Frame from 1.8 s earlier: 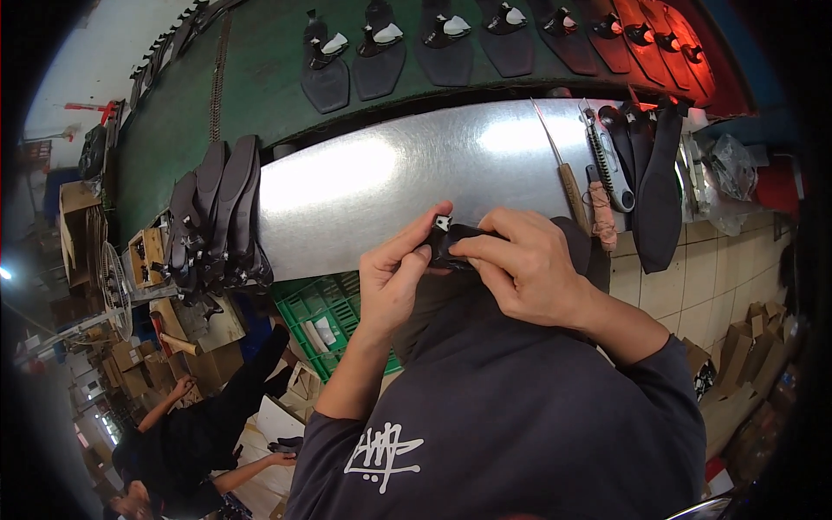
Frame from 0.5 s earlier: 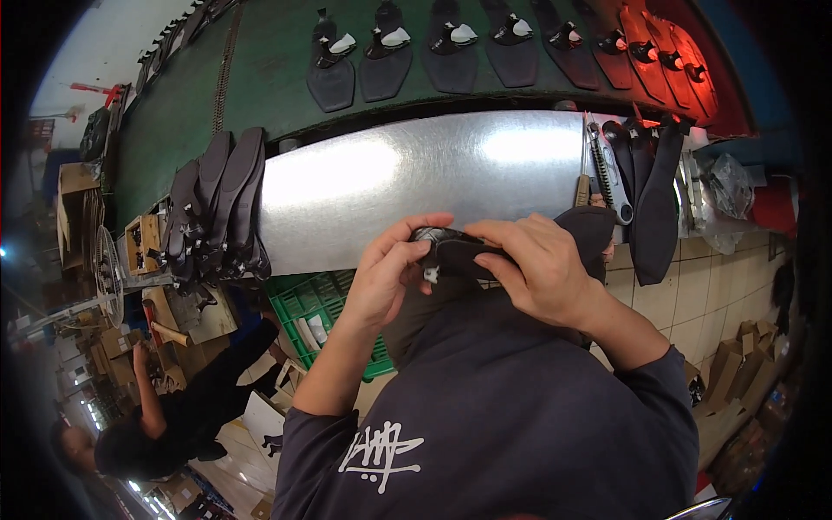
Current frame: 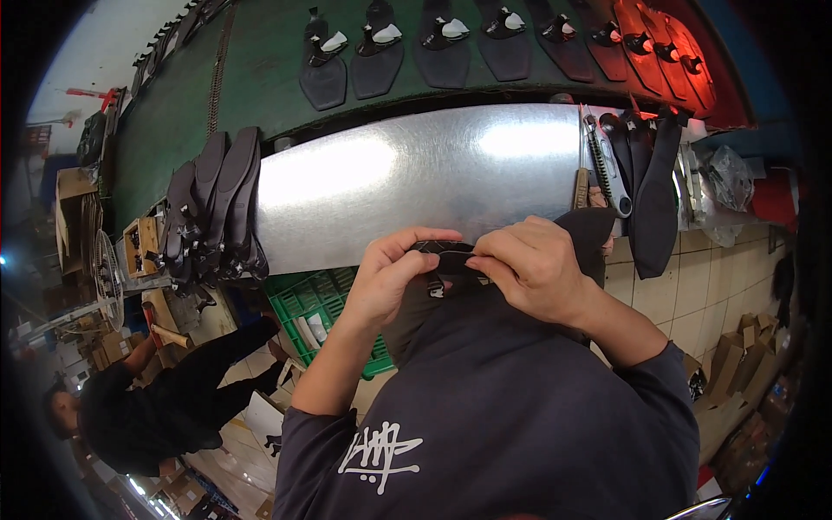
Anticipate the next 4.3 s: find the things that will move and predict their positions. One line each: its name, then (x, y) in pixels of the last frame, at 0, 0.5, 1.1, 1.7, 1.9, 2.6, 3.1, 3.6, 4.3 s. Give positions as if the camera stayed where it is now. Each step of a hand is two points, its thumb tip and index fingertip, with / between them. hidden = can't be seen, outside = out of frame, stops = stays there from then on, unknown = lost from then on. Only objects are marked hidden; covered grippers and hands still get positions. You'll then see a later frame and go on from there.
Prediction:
black shoe sole with heel: (520, 253) (520, 252) (500, 231) (417, 170) (418, 166) (459, 160) (487, 178) (495, 184) (346, 159)
wooden-handled metal awl: (581, 174) (581, 174) (581, 174) (547, 161) (514, 182) (468, 225) (467, 243) (446, 271) (435, 271)
left hand: (432, 256)/(454, 235) (446, 246)/(450, 244) (423, 249)/(421, 245) (373, 218)/(388, 209) (373, 211)/(389, 208) (401, 202)/(417, 209) (347, 218)/(410, 226) (321, 220)/(397, 229) (359, 197)/(388, 218)
right hand: (479, 261)/(493, 256) (476, 258)/(492, 252) (474, 256)/(474, 238) (545, 166)/(549, 151) (518, 198)/(500, 174) (477, 236)/(457, 215) (469, 246)/(444, 229) (458, 277)/(448, 268) (442, 279)/(446, 276)

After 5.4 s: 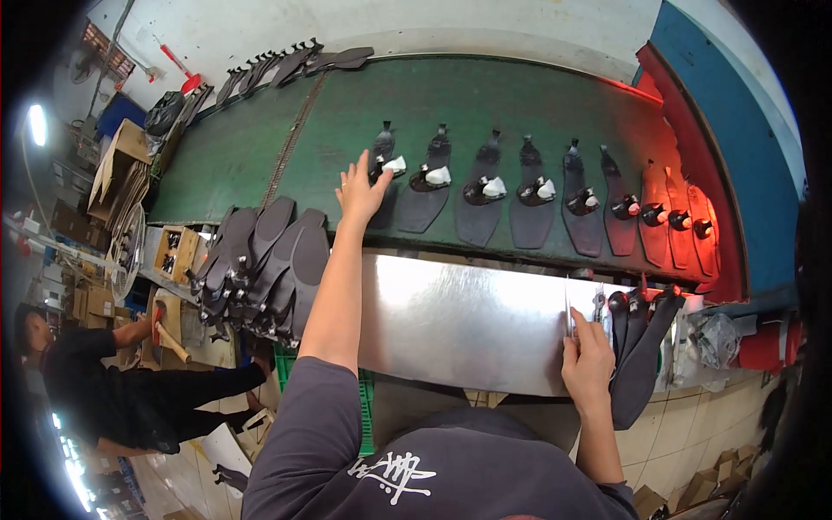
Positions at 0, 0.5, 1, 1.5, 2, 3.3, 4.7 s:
black shoe sole with heel: (382, 175) (427, 213) (528, 378) (503, 373) (501, 382) (514, 397) (510, 388)
wooden-handled metal awl: (571, 331) (576, 338) (584, 347) stops
left hand: (388, 175)/(367, 155) (408, 203)/(401, 183) (472, 379)/(475, 364) (453, 363)/(458, 338) (454, 373)/(459, 346) (449, 386)/(474, 370) (454, 368)/(471, 342)
right hand: (572, 343)/(575, 315) (553, 349)/(562, 323) (530, 380)/(547, 357) (494, 404)/(513, 373) (496, 401)/(504, 365) (494, 403)/(495, 372) (480, 398)/(485, 384)

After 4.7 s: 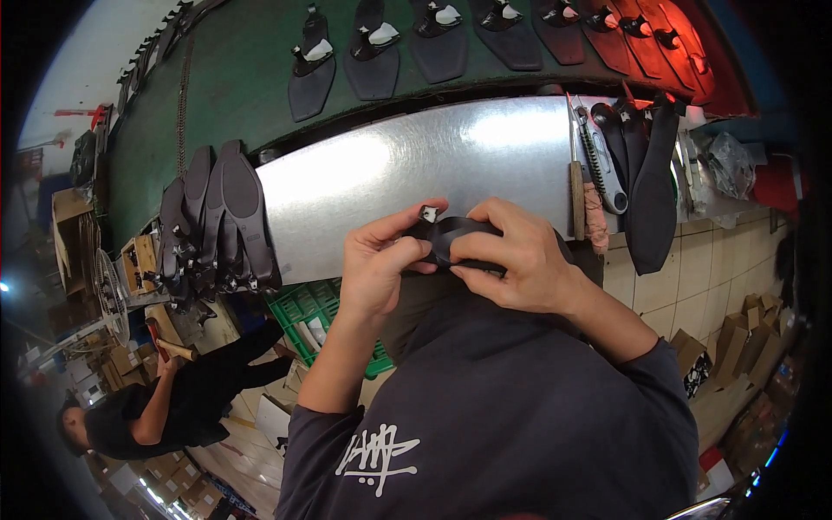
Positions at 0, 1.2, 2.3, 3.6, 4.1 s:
black shoe sole with heel: (501, 247) (502, 256) (403, 158) (451, 169) (402, 132)
wooden-handled metal awl: (575, 166) (575, 166) (449, 211) (430, 260) (433, 255)
left hand: (422, 243)/(431, 204) (442, 244)/(446, 245) (353, 212)/(369, 205) (314, 217)/(376, 226) (325, 199)/(373, 211)
right hand: (467, 270)/(465, 251) (467, 257)/(480, 245) (479, 221)/(454, 189) (449, 263)/(435, 261) (440, 262)/(440, 260)

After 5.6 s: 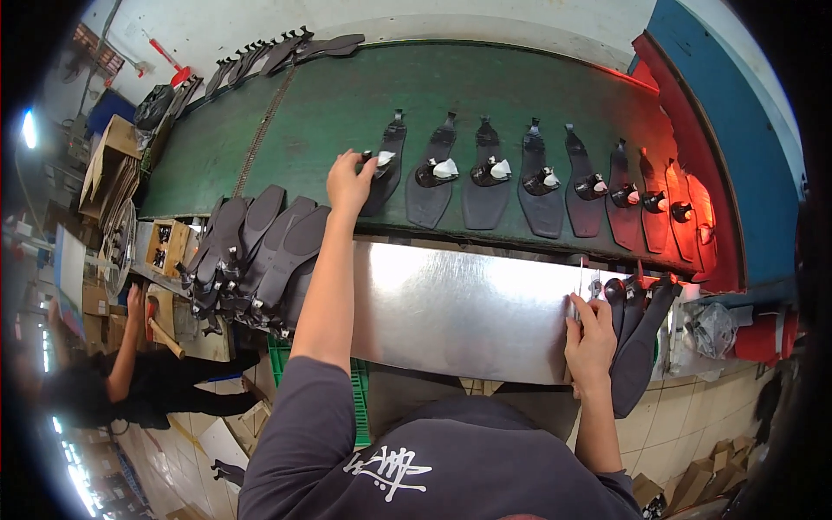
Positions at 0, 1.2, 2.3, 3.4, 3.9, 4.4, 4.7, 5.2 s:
black shoe sole with heel: (383, 166) (492, 368) (495, 390) (509, 387) (516, 387) (501, 384) (495, 388) (507, 389)
wooden-handled metal awl: (576, 312) (564, 335) stops
left hand: (374, 160)/(362, 159) (431, 367)/(436, 340) (440, 383)/(448, 353) (441, 375)/(461, 350) (444, 375)/(466, 342) (444, 371)/(463, 341) (440, 373)/(463, 341) (445, 357)/(464, 348)
right hand: (575, 321)/(578, 298) (490, 400)/(505, 369) (492, 405)/(488, 373) (482, 395)/(477, 375) (481, 396)/(474, 387) (470, 399)/(472, 387) (469, 405)/(471, 396) (478, 391)/(489, 383)

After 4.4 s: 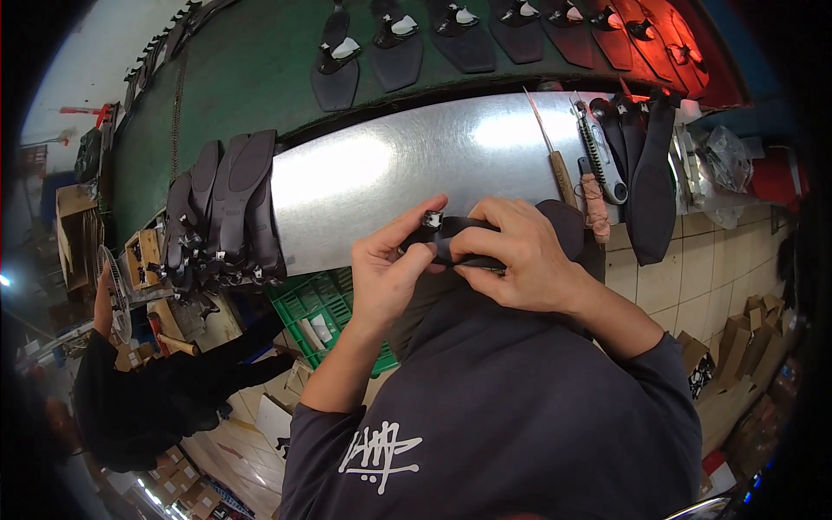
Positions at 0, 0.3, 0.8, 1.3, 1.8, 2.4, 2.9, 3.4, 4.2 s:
black shoe sole with heel: (501, 240) (494, 247) (509, 244) (514, 252) (497, 253) (405, 167) (398, 164) (438, 150) (475, 166)
wooden-handled metal awl: (555, 155) (555, 155) (555, 155) (555, 155) (555, 155) (555, 155) (526, 99) (444, 250) (438, 251)
left hand: (429, 245)/(438, 202) (423, 248)/(440, 204) (420, 227)/(442, 211) (434, 238)/(452, 232) (431, 255)/(439, 245) (361, 219)/(371, 205) (357, 209)/(370, 201) (390, 197)/(408, 196) (328, 218)/(395, 217)
right hand: (471, 270)/(466, 254) (469, 278)/(465, 264) (474, 256)/(482, 241) (472, 256)/(486, 251) (471, 254)/(472, 246) (537, 153)/(544, 113) (530, 127)/(520, 96) (460, 253)/(440, 205) (458, 250)/(432, 225)

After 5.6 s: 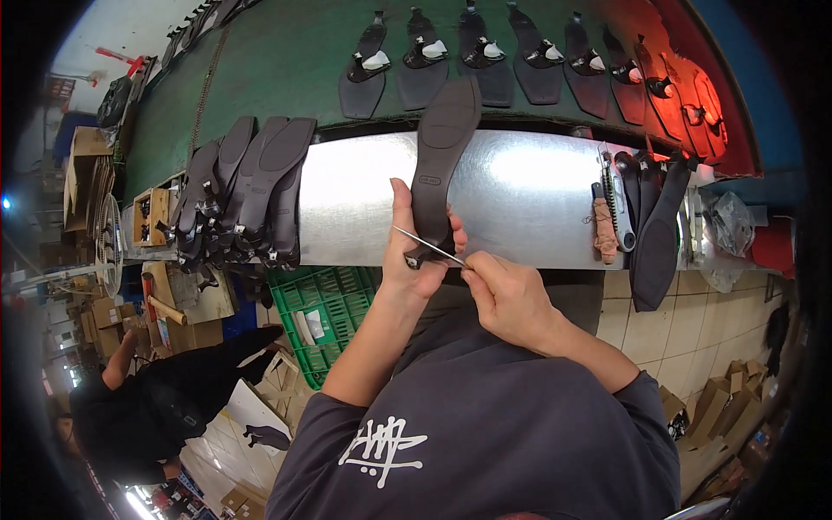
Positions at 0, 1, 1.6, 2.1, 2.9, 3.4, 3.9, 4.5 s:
black shoe sole with heel: (438, 169) (469, 184) (415, 168) (366, 220) (298, 149) (254, 194) stops
black shoe sole with heel: (364, 74) (364, 74) (364, 74) (364, 74) (364, 74) (364, 74) (355, 66) (439, 173)
wooden-handled metal awl: (465, 266) (474, 263) (523, 222) (493, 269) (539, 236) (530, 208) (582, 199) (567, 189)
left hand: (381, 184)/(438, 207) (444, 215)/(461, 220) (445, 221)/(461, 188) (475, 260)/(443, 186) (350, 234)/(345, 186) (172, 233)/(161, 222) (355, 72)/(342, 57) (400, 149)/(402, 127)
right hand: (468, 277)/(476, 275) (462, 256)/(458, 230) (522, 238)/(509, 191) (496, 269)/(488, 203) (539, 222)/(513, 195) (531, 205)/(512, 186) (580, 209)/(577, 178) (550, 213)/(555, 171)

